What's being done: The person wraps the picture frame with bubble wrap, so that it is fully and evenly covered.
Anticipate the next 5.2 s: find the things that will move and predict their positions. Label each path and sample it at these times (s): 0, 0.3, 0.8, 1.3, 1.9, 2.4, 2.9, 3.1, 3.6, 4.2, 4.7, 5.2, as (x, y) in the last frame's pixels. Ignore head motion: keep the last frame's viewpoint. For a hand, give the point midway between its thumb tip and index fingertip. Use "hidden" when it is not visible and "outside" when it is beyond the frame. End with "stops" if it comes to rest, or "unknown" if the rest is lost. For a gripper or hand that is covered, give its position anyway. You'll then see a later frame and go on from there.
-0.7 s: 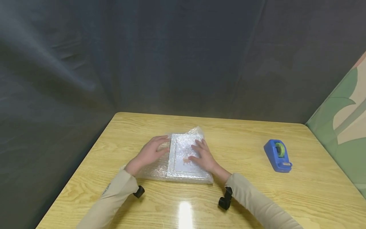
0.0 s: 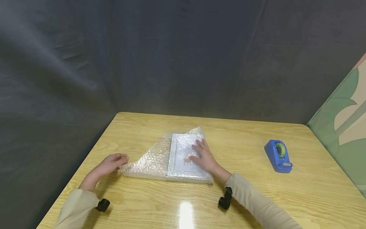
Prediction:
clear bubble wrap sheet: (174, 159) (174, 159) (174, 158) (174, 158) (179, 157) (187, 157) stops
left hand: (132, 158) (134, 165) (136, 169) (137, 165) (154, 158) (186, 162) (197, 171) (200, 173) (192, 159) (174, 149) (179, 149) (181, 150)

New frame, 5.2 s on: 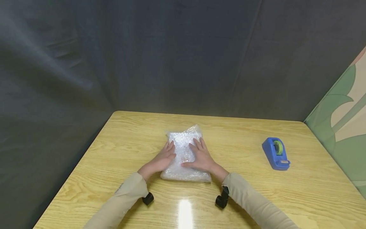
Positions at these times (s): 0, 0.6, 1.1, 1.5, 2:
left hand: (179, 150) (184, 150) (186, 150) stops
right hand: (191, 155) (190, 155) (191, 154) (192, 152) (197, 146)

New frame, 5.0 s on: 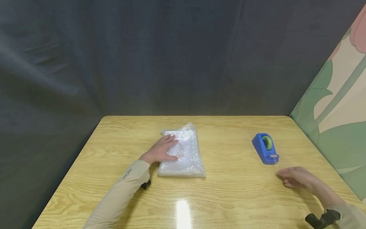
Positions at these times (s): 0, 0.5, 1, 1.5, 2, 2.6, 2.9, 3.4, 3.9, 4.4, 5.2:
strip of clear tape: (276, 168) (274, 164) (273, 161) (273, 164) (263, 153) (198, 138) (180, 138) (177, 142) (178, 145) (180, 147) hidden

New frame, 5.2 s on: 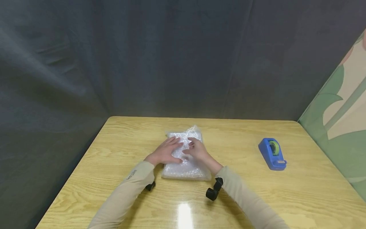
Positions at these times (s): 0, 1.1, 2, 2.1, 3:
right hand: (190, 145) (186, 151) (186, 153) (189, 155) (195, 167)

